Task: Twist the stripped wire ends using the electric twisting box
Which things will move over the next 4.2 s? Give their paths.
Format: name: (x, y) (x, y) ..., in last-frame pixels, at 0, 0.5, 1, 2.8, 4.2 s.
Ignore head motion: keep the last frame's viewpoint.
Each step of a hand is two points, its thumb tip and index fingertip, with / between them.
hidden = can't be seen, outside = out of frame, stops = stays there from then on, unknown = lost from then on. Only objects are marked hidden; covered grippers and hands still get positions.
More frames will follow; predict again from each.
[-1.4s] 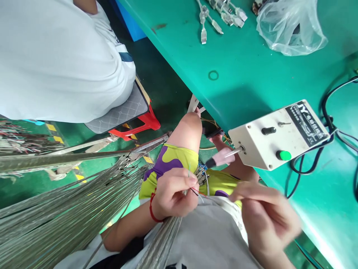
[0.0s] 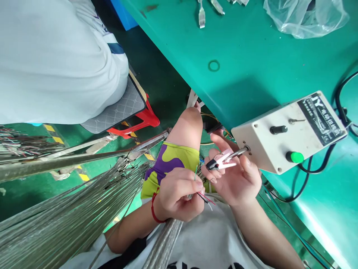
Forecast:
silver cable bundle with stripped wire ends: (174, 226) (178, 212) (178, 211) (175, 221) (175, 233)
left hand: (201, 189)/(209, 189) (200, 176)/(203, 174) (200, 175)/(201, 173) (192, 180)/(193, 179) (205, 199)/(208, 197)
right hand: (242, 155)/(215, 140) (238, 152)/(213, 154) (239, 152)/(211, 155) (230, 198)/(224, 192) (206, 193)/(205, 194)

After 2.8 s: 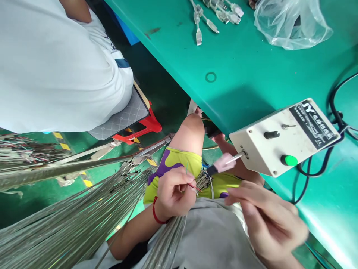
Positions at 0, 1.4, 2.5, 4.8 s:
silver cable bundle with stripped wire ends: (177, 223) (177, 234) (178, 218) (177, 229)
left hand: (192, 183)/(193, 182) (205, 202)/(208, 200) (195, 180)/(195, 177) (197, 187)/(198, 186)
right hand: (229, 200)/(223, 195) (206, 196)/(205, 196) (238, 157)/(209, 153) (225, 200)/(222, 188)

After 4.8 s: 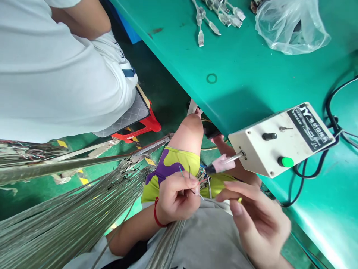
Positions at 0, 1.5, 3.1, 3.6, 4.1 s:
silver cable bundle with stripped wire ends: (175, 227) (172, 222) (175, 213) (177, 217) (175, 225)
left hand: (196, 186)/(196, 185) (197, 182)/(200, 184) (199, 178)/(202, 176) (198, 177)/(199, 177) (193, 183)/(191, 182)
right hand: (222, 200)/(220, 187) (233, 162)/(218, 172) (219, 203)/(209, 196) unknown

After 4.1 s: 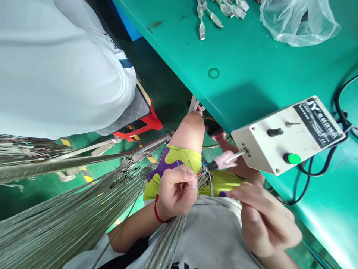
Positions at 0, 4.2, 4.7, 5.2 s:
silver cable bundle with stripped wire ends: (177, 223) (172, 234) (176, 231) (178, 221)

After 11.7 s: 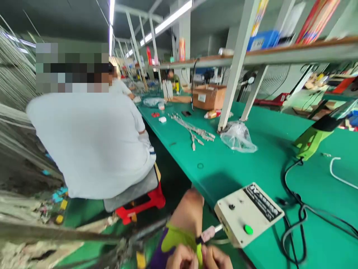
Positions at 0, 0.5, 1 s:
right hand: (193, 225)/(194, 229) outside outside

